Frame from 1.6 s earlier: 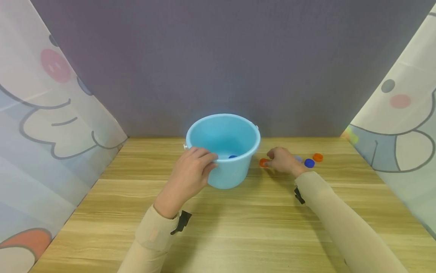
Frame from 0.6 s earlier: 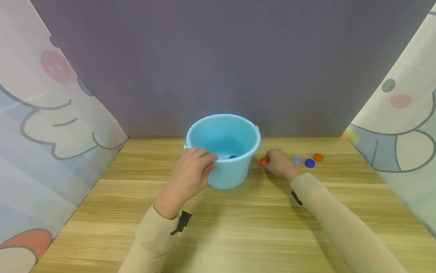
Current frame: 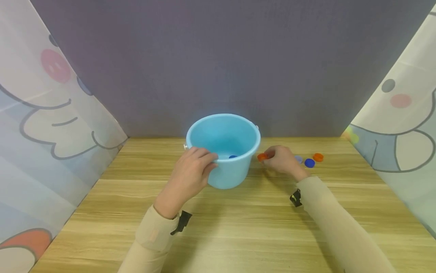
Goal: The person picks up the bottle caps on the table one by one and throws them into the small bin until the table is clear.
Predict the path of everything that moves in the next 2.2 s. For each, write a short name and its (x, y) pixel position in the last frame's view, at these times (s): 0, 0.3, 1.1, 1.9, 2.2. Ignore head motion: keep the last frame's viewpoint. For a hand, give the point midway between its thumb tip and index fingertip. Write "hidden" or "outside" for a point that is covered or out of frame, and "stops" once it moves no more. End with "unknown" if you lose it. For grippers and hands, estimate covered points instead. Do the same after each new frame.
orange bottle cap: (262, 157) (264, 156) (264, 153) (267, 145) (267, 144)
right hand: (266, 160) (266, 159) (266, 156) (269, 149) (269, 148)

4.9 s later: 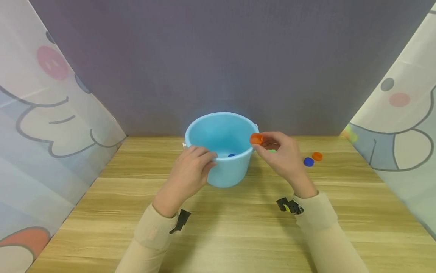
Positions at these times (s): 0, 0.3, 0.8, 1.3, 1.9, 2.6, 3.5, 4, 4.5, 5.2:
right hand: (258, 142) (256, 143) (255, 143) (257, 143) (258, 143) (262, 141) (268, 139) (270, 138) (273, 141) (285, 144)

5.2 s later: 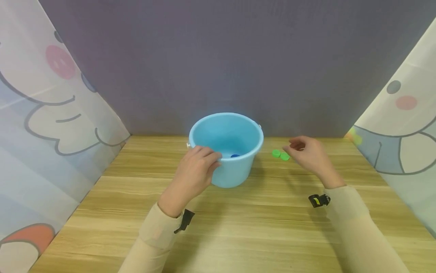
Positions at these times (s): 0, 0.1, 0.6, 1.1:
right hand: (289, 145) (290, 145) (294, 143) (300, 144)

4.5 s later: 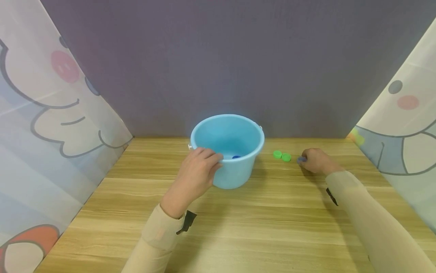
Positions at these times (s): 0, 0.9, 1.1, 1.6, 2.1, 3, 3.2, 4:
translucent pale blue bottle cap: (302, 159) (300, 157) (299, 157) (297, 157) (291, 156) (282, 153) (280, 153) (279, 148)
right hand: (304, 160) (302, 157) (303, 158) (299, 159) (294, 157) (285, 154) (283, 153) (280, 148)

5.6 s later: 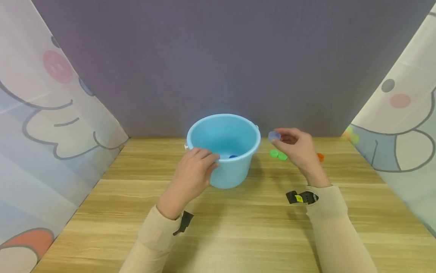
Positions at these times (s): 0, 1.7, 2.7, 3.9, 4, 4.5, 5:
translucent pale blue bottle cap: (275, 136) (262, 137) (258, 139) stops
right hand: (275, 136) (263, 138) (258, 139) stops

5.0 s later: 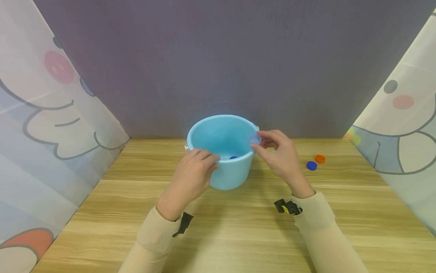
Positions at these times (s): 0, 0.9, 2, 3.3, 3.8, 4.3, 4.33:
right hand: (256, 141) (256, 140) (260, 141) (270, 142) (278, 143) stops

